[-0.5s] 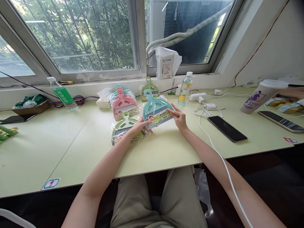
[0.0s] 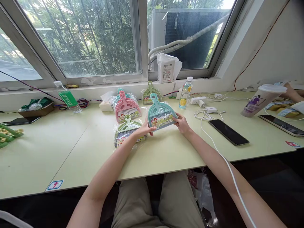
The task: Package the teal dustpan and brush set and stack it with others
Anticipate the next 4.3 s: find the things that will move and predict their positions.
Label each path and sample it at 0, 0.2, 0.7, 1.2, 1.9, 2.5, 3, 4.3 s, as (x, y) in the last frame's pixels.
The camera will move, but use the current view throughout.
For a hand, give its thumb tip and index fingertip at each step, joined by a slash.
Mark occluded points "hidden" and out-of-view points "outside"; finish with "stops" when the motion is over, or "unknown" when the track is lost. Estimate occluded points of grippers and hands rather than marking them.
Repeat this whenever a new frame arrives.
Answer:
teal dustpan and brush set: (161, 115) (161, 114) (159, 114) (136, 153) (153, 138) (144, 137) (129, 132) (129, 106)
left hand: (158, 130)/(155, 116) (157, 127)/(152, 117) (150, 120)/(149, 115) (120, 167)/(125, 156) (119, 147)/(122, 146) (118, 137)/(121, 139) unknown
right hand: (172, 117)/(172, 113) (172, 117)/(173, 112) (169, 120)/(168, 115) (153, 159)/(148, 152) (165, 147)/(162, 138) (155, 145)/(156, 140) (140, 130)/(143, 128) (137, 110)/(138, 103)

